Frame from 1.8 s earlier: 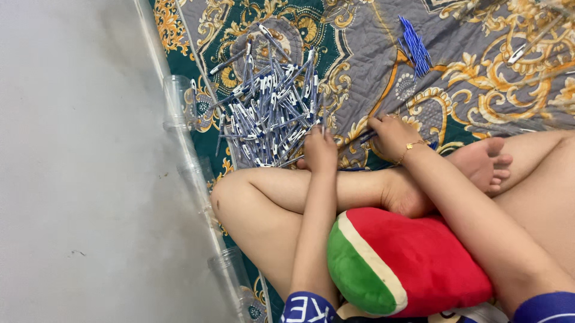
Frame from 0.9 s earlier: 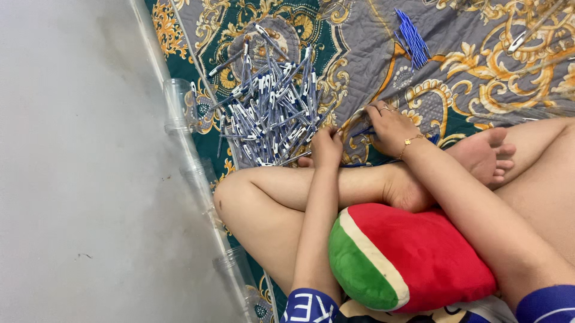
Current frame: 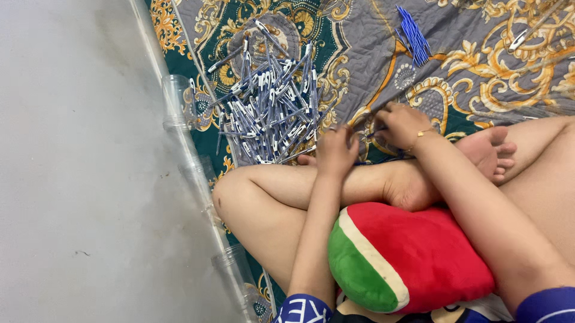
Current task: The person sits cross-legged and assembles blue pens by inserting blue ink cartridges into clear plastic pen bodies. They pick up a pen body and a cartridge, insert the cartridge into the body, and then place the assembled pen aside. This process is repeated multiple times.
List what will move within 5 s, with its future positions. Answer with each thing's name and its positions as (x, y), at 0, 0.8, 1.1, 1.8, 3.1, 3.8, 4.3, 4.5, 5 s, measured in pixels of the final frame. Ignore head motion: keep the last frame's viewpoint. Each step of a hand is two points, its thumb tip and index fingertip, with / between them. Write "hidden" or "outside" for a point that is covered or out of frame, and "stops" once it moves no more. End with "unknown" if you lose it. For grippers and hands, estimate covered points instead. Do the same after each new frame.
bunch of dark blue pen plungers: (415, 141) (385, 146) (383, 150) (379, 143) (375, 130) (372, 126) stops
left hand: (358, 138)/(350, 132) (373, 161)/(377, 159) (370, 168)/(374, 164) (370, 173)/(371, 164) (370, 146)/(366, 125) (350, 155)/(347, 151) (354, 156)/(356, 151) (354, 154)/(356, 154) (362, 150)/(355, 147)
right hand: (378, 136)/(380, 124) (401, 154)/(408, 145) (395, 161)/(403, 143) (387, 145)/(388, 144) (383, 130)/(383, 122) (378, 164)/(392, 151) (369, 155)/(373, 150) (371, 160)/(375, 153) (364, 153)/(374, 147)

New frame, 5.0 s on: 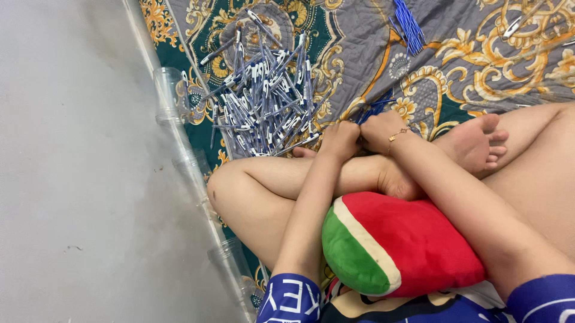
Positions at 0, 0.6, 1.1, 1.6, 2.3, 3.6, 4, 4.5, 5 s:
blue ink cartridge: hidden hidden hidden hidden (374, 91) (388, 94) (383, 98) (378, 100) (353, 105)
small dark blue pen plunger: hidden (350, 116) (347, 117) (319, 115) (352, 123) (344, 119) (346, 120) (347, 121) (338, 120)
left hand: (360, 140)/(353, 137) (356, 120)/(351, 118) (354, 119)/(353, 117) (328, 113)/(325, 117) (364, 129)/(359, 124) (358, 122)/(355, 120) (359, 123)/(356, 120) (361, 124)/(359, 120) (353, 123)/(347, 112)
right hand: (361, 143)/(371, 137) (385, 114)/(388, 114) (356, 134)/(358, 124) (395, 57)/(412, 60) (369, 105)/(372, 104) (364, 114)/(365, 110) (358, 119)/(360, 115) (364, 112)/(360, 114) (407, 81)/(409, 74)

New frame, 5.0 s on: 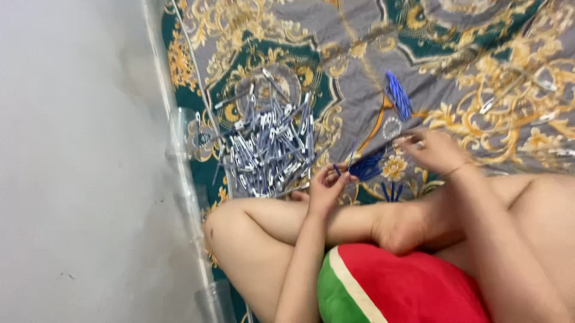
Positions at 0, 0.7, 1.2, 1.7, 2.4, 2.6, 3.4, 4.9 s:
clear pen body with white clip: (526, 124) (444, 113) (367, 188) (367, 189) (366, 187) (373, 180) (376, 175) (381, 178)
blue ink cartridge: (351, 158) (322, 155) (320, 170) (345, 168) (336, 165) (347, 162) (350, 164) (361, 167)
small dark blue pen plunger: (337, 170) (320, 171) (315, 168) (332, 166) (316, 178) (324, 167) (330, 170) (341, 177)
left hand: (350, 174)/(345, 164) (334, 168)/(336, 161) (327, 162)/(324, 162) (349, 165)/(345, 162) (302, 164)/(316, 158) (320, 163)/(331, 169) (327, 171)/(331, 168) (341, 178)/(346, 176)
right hand: (399, 143)/(401, 136) (481, 101)/(481, 113) (372, 158)/(365, 157) (354, 170)/(356, 166) (359, 165)/(359, 163) (369, 159)/(366, 156) (371, 156)/(369, 154) (380, 153)/(375, 154)

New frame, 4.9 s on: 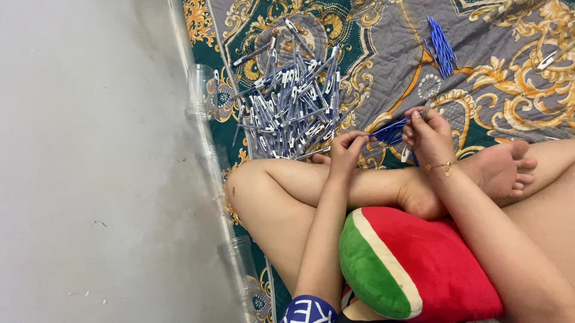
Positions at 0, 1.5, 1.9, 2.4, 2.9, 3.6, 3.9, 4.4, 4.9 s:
clear pen body with white clip: (415, 135) (432, 107) (431, 112) (428, 116) (426, 115) (420, 122) (417, 125) (402, 128) (398, 130)
small dark blue pen plunger: (367, 136) (352, 141) (347, 141) (344, 141) (347, 141) (344, 143) (346, 143) (363, 141) (361, 144)
left hand: (367, 137)/(373, 135) (371, 130)/(368, 128) (368, 130)/(364, 130) (365, 130)/(362, 130) (366, 130)/(363, 131) (363, 138)/(363, 136) (366, 138)/(366, 135) (361, 129)/(374, 128) (353, 125)/(367, 125)
right hand: (413, 111)/(407, 111) (449, 111)/(429, 111) (440, 115)/(425, 114) (442, 112)/(425, 118) (442, 111)/(425, 118) (445, 114)/(430, 125) (441, 115)/(429, 127) (423, 114)/(412, 129) (419, 115)/(407, 130)

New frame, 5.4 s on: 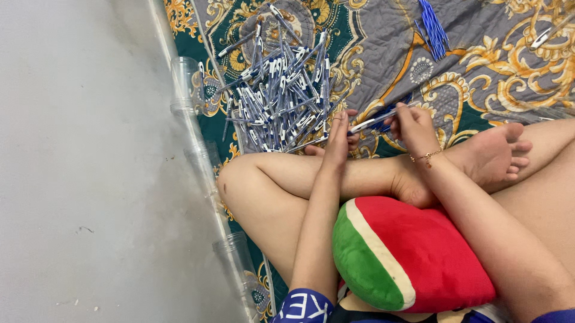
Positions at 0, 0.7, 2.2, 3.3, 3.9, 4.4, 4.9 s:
clear pen body with white clip: (379, 119) (377, 120) (473, 203) (474, 223) (294, 108) (212, 81) (212, 81)
blue ink cartridge: (375, 121) (375, 121) (477, 204) (478, 225) (294, 107) hidden hidden
small dark blue pen plunger: (349, 134) (344, 133) hidden (360, 232) (271, 128) hidden hidden
left hand: (344, 113)/(355, 112) (341, 112)/(353, 111) (363, 207)/(364, 210) (361, 230)/(367, 229) (266, 128)/(282, 136) (344, 122)/(334, 130) (370, 130)/(369, 125)
right hand: (396, 105)/(386, 123) (387, 110)/(379, 127) (513, 192)/(470, 220) (519, 212)/(465, 234) (548, 125)/(481, 157) (414, 84)/(411, 98) (393, 139)/(387, 122)

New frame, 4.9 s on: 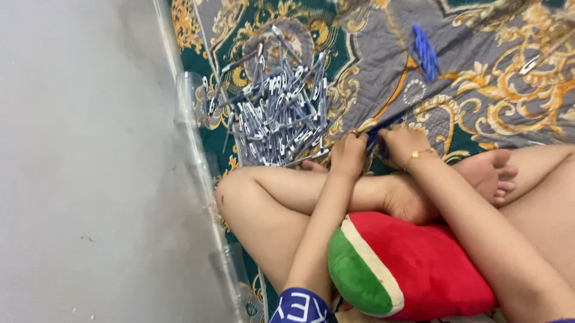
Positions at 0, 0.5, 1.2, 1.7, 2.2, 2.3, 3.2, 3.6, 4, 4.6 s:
blue ink cartridge: hidden hidden hidden (437, 74) (399, 130) (399, 135) (390, 131) (361, 118) (358, 114) (370, 132)
left hand: (365, 145)/(364, 140) (365, 146)/(362, 142) (363, 143)/(363, 140) (366, 144)/(364, 139) (373, 148)/(371, 141) (372, 147)/(371, 141) (375, 149)/(376, 142) (364, 138)/(361, 133) (365, 137)/(360, 131) (374, 147)/(373, 144)
right hand: (388, 154)/(381, 138) (400, 131)/(403, 131) (419, 87)/(430, 80) (441, 83)/(444, 85) (382, 136)/(384, 135) (376, 139)/(380, 141) (379, 131)/(366, 134) (394, 133)/(401, 136) (391, 150)/(394, 145) (409, 114)/(401, 126)

